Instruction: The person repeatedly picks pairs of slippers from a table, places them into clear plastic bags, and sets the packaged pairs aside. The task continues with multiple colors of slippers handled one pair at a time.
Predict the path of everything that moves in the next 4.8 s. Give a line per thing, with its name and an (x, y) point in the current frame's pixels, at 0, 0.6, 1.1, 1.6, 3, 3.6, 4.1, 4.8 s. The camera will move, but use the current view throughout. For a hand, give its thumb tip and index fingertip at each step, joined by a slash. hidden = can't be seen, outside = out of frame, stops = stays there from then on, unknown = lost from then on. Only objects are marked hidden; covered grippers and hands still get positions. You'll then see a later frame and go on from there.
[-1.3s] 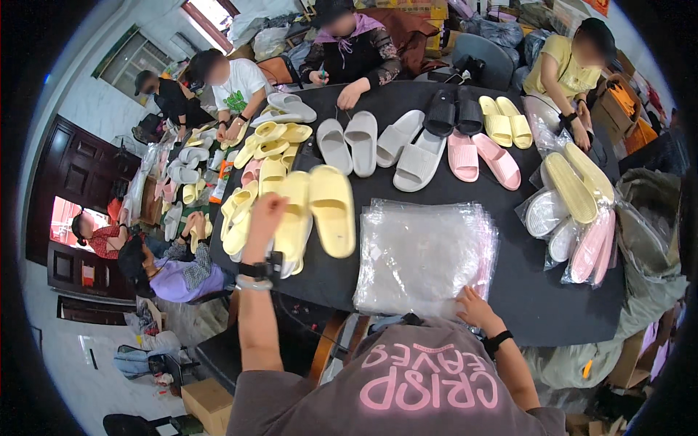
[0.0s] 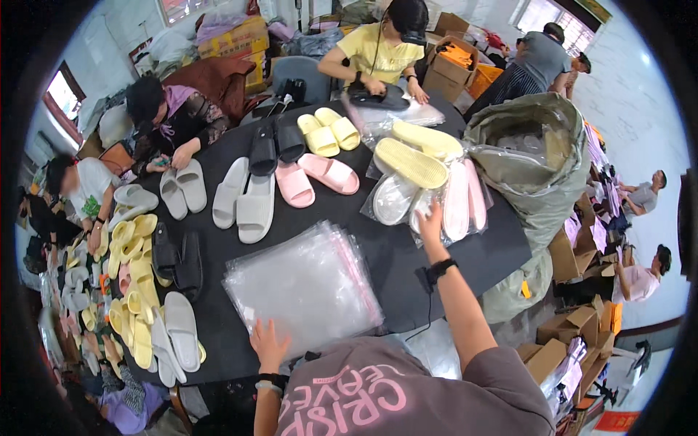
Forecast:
pair of yellow slippers: (419, 153) (417, 152) (338, 219) (303, 300) (303, 302) (298, 304) (393, 273) (322, 284)
left hand: (288, 339)/(268, 319) (292, 342)/(273, 321) (286, 332)/(276, 319) (270, 319)/(265, 317) (262, 320)/(260, 321) (266, 324)/(267, 318) (265, 325)/(264, 317) (261, 329)/(256, 318)
right hand: (414, 211)/(433, 198) (437, 170)/(435, 173) (340, 286)/(345, 272) (346, 288)/(349, 269) (355, 255)/(342, 255) (309, 317)/(302, 314) (400, 286)/(398, 284) (325, 305)/(319, 294)

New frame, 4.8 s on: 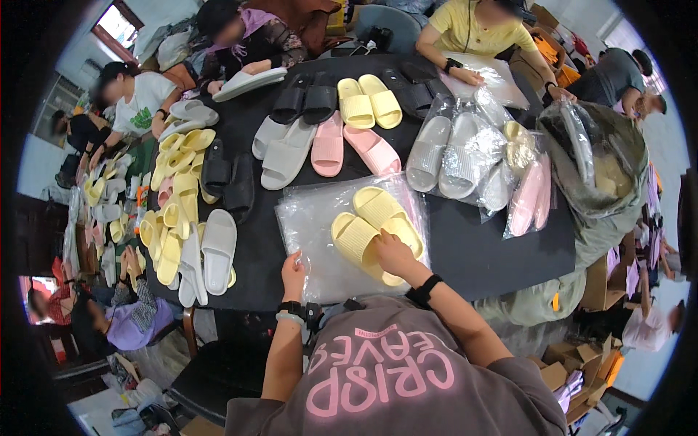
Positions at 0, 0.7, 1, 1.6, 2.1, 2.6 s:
pair of yellow slippers: (376, 233) (372, 232) (371, 234) (328, 234) (304, 232) (210, 202)
left hand: (302, 266)/(299, 253) (386, 250)/(383, 246) (391, 249)/(389, 248) (303, 236)/(310, 246) (244, 202)/(249, 217) (169, 201)/(168, 205)
right hand: (378, 254)/(375, 243) (413, 270)/(408, 258) (416, 266)/(415, 252) (409, 273)/(401, 256) (404, 278)/(393, 265) (405, 280)/(395, 262)

